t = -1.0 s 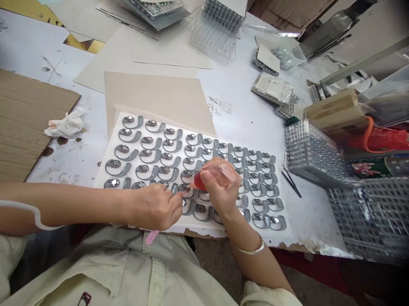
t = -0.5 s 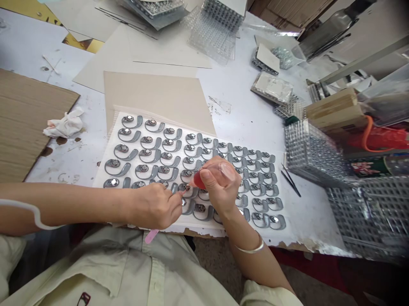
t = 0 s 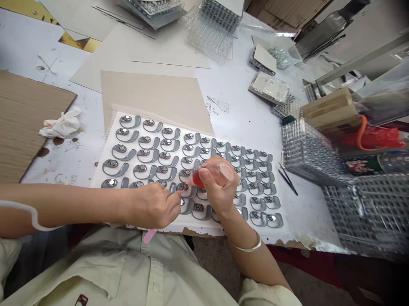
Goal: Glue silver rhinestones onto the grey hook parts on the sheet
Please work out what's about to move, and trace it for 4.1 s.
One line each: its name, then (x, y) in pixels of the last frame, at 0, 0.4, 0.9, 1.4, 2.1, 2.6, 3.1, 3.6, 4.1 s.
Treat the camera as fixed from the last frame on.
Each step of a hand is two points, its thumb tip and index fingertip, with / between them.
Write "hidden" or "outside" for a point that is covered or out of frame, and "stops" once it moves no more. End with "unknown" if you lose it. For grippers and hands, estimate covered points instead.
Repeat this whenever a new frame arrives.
red glue squeeze bottle: (213, 176) (216, 176) (214, 177) (216, 178) (219, 184) stops
pink stick tool: (158, 224) (158, 224) (158, 224) (158, 221) (158, 221) (161, 212) (160, 203) (160, 198) (161, 195)
left hand: (177, 202)/(176, 202) (177, 201)/(176, 201) (176, 201)/(174, 202) (176, 202)/(175, 201) (174, 207)/(177, 202) (175, 199)/(179, 198) (175, 194)/(180, 197) stops
right hand: (200, 168)/(202, 174) (203, 167)/(204, 174) (202, 169)/(203, 177) (203, 170)/(206, 180) (201, 178)/(209, 186) (201, 178)/(208, 187) (200, 178)/(205, 188) (202, 178)/(208, 187) (200, 179)/(205, 186)

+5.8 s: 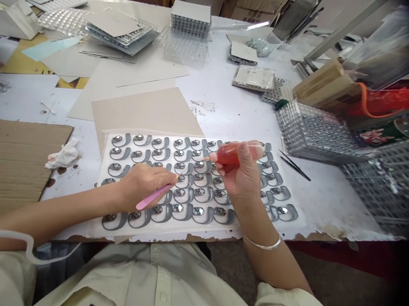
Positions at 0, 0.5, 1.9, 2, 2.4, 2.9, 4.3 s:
red glue squeeze bottle: (236, 153) (213, 164) (200, 165) (200, 165) (200, 167) (203, 166) (203, 171)
pink stick tool: (156, 195) (158, 205) (159, 213) stops
left hand: (169, 184)/(176, 184) (163, 192)/(172, 191) (169, 191)/(172, 190) stops
right hand: (242, 141)/(229, 146) (202, 161)/(202, 165) (185, 162)/(189, 165) (186, 162)/(189, 164) (185, 163)/(185, 171) (189, 161)/(190, 172) (186, 167)/(192, 174)

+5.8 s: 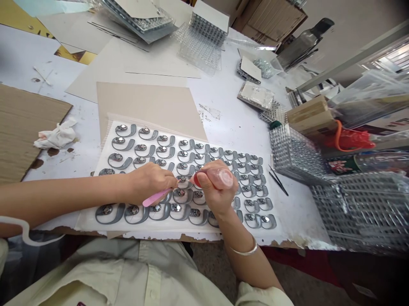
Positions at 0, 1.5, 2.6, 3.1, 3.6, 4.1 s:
red glue squeeze bottle: (213, 178) (215, 179) (210, 178) (251, 167) (238, 145) (212, 147)
pink stick tool: (158, 196) (160, 189) (160, 189) (160, 188) (167, 186) (164, 196)
left hand: (167, 187)/(173, 188) (170, 185)/(175, 188) (171, 185)/(175, 188) (176, 184)/(181, 184) (177, 175)/(183, 175) (175, 176)/(179, 177)
right hand: (198, 173)/(202, 180) (201, 173)/(201, 178) (196, 174)/(196, 178) (259, 157)/(240, 162) (231, 132)/(223, 147) (200, 139)/(201, 151)

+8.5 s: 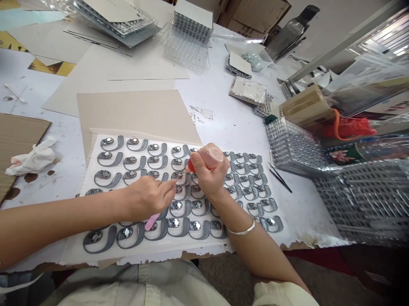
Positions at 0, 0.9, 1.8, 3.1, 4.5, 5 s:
red glue squeeze bottle: (205, 158) (205, 165) (203, 167) (213, 163) (299, 148) (292, 187)
pink stick tool: (158, 212) (157, 205) (155, 186) (155, 190) (11, 157) outside
left hand: (167, 190)/(172, 189) (167, 188)/(171, 189) (168, 182)/(173, 184) (168, 185)/(172, 184) (83, 153)/(91, 153) (14, 166)/(23, 168)
right hand: (192, 151)/(195, 168) (189, 160)/(193, 170) (187, 161)/(189, 173) (201, 156)/(200, 167) (322, 133)/(307, 136) unknown

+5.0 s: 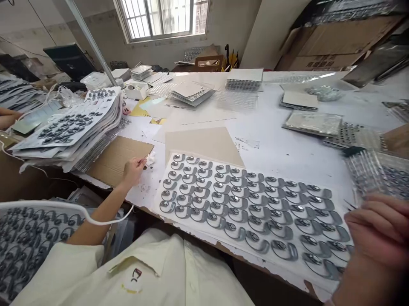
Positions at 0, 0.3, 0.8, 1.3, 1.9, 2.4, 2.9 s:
red glue squeeze bottle: (329, 207) (321, 228) (249, 204) (240, 212) (255, 211) (231, 230) (233, 204)
pink stick tool: (142, 160) (152, 158) (203, 186) (203, 197) (198, 184) (199, 197) (207, 210)
crumpled white tissue: (150, 159) (166, 170) (211, 202) (203, 208) (199, 200) (202, 212) (209, 208)
left hand: (148, 161)/(147, 163) (159, 162)/(156, 163) (210, 194)/(202, 204) (208, 203)/(197, 208) (203, 190)/(196, 202) (200, 202)/(197, 205) (192, 210)/(194, 209)

